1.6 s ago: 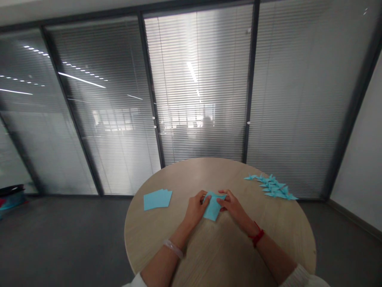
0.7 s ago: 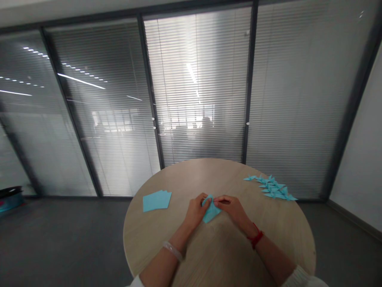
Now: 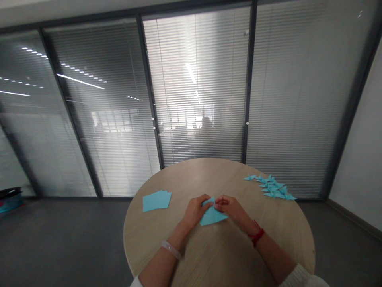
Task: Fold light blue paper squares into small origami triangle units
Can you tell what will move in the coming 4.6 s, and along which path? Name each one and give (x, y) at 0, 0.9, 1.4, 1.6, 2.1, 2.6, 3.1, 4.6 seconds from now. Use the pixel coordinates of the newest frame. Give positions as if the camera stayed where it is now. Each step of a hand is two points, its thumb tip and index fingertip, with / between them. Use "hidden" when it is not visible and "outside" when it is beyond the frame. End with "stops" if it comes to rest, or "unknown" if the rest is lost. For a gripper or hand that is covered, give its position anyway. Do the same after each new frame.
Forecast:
left hand: (212, 203)/(213, 203) (208, 199)/(210, 203) (212, 206)/(212, 208) (212, 206)/(210, 209) (212, 208)/(211, 213) (208, 194)/(216, 204) (212, 202)/(215, 203) (211, 199)/(208, 202)
right hand: (214, 206)/(216, 205) (216, 202)/(216, 204) (214, 205)/(215, 208) (214, 206)/(215, 209) (214, 207)/(215, 208) (219, 197)/(219, 198) (220, 196)/(219, 197) (216, 201)/(215, 204)

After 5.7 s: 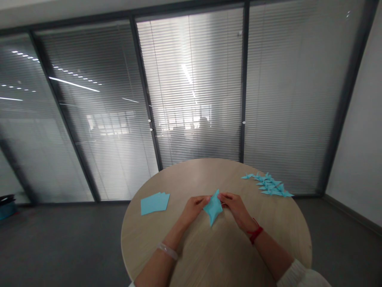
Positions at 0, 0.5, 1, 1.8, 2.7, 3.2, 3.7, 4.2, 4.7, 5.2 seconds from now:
light blue origami paper: (213, 207) (213, 214) (213, 212) (214, 212) (216, 219) (216, 222) (217, 227) (216, 227) (214, 227) (217, 208)
left hand: (210, 199)/(214, 201) (211, 203)/(213, 205) (213, 209)/(213, 211) (212, 205)/(216, 200) (214, 208)/(208, 204) (215, 209)/(211, 206) (216, 213)/(212, 208) (218, 211)/(216, 210) (217, 212)/(215, 203) (213, 203)/(213, 196)
right hand: (219, 196)/(216, 198) (215, 199)/(214, 202) (213, 201)/(214, 201) (217, 197)/(216, 201) (214, 200)/(216, 209) (214, 203)/(213, 208) (212, 206)/(213, 212) (213, 204)/(213, 210) (212, 206)/(215, 213) (221, 193)/(222, 201)

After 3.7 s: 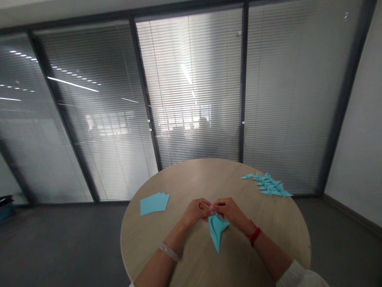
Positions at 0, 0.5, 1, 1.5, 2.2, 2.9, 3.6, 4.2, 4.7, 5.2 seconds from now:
light blue origami paper: (217, 227) (216, 228) (213, 227) (216, 208) (212, 211) (213, 218) (209, 211) (204, 200) (210, 193) (209, 195)
left hand: (215, 213)/(211, 208) (217, 212)/(215, 211) (217, 213)/(214, 204) (212, 203)/(213, 196) (210, 203)/(210, 206) (211, 205)/(212, 209) (205, 198)/(204, 204) (206, 201)/(207, 202) (196, 189)/(200, 188) (204, 196)/(204, 193)
right hand: (211, 206)/(213, 212) (212, 205)/(212, 210) (211, 207)/(214, 213) (220, 194)/(222, 201) (214, 202)/(214, 203) (213, 206)/(214, 208) (216, 196)/(212, 199) (215, 199)/(211, 196) (221, 193)/(218, 191) (219, 196)/(216, 194)

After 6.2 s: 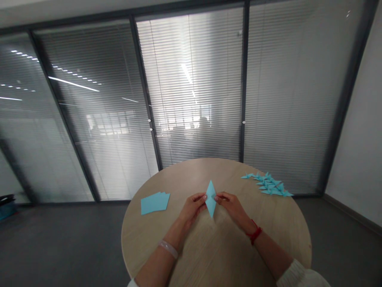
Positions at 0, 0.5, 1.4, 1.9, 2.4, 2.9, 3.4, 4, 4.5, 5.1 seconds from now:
light blue origami paper: (211, 199) (211, 196) (212, 195) (212, 196) (212, 196) (212, 197) (213, 195) (209, 191) stops
left hand: (208, 197)/(209, 196) (204, 195)/(205, 192) (207, 195)/(206, 192) (207, 196)/(206, 194) (207, 197)/(207, 194) (209, 198)/(209, 196) (207, 196)/(208, 186) (203, 194)/(204, 185) (204, 196)/(203, 193) (206, 197)/(202, 196)
right hand: (215, 198)/(213, 198) (222, 191)/(218, 187) (221, 194)/(219, 193) (219, 198)/(219, 195) (219, 198)/(220, 196) (218, 200)/(217, 198) (221, 195)/(217, 195) (219, 195)/(216, 189) (216, 198)/(218, 194) (219, 196)/(218, 193)

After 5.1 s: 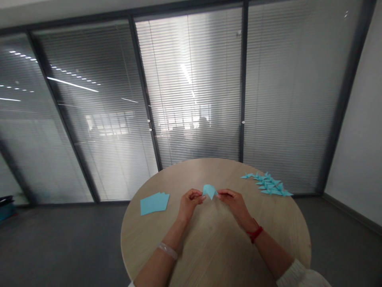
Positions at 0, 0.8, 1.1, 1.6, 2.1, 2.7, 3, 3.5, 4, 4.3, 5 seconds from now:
light blue origami paper: (209, 191) (209, 189) (209, 188) (208, 189) (210, 191) (208, 193) (213, 201) stops
left hand: (206, 198)/(202, 196) (198, 191)/(196, 191) (198, 191)/(196, 187) (196, 190)/(196, 187) (197, 191)/(196, 188) (197, 191)/(197, 188) (207, 200)/(207, 190) (208, 197)/(199, 185) (208, 196)/(198, 184) (207, 196)/(198, 185) (206, 198)/(207, 194)
right hand: (218, 196)/(217, 194) (222, 193)/(222, 191) (222, 194)/(222, 190) (222, 193)/(222, 191) (224, 192)/(223, 189) (224, 191)/(222, 186) (214, 200)/(211, 194) (214, 198)/(212, 198) (214, 199)/(209, 196) (214, 199)/(208, 195) (210, 201)/(209, 196)

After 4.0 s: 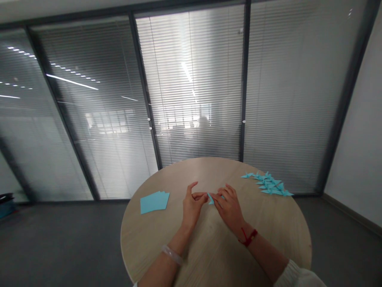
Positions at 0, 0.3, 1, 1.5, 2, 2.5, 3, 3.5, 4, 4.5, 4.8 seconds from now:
left hand: (208, 195)/(198, 183) (207, 195)/(198, 184) (206, 197)/(207, 193) (211, 198)/(211, 193) (210, 196)/(210, 197) (206, 193)/(205, 195) (201, 191)/(201, 192) (202, 192)/(201, 188) (209, 201)/(212, 198) stops

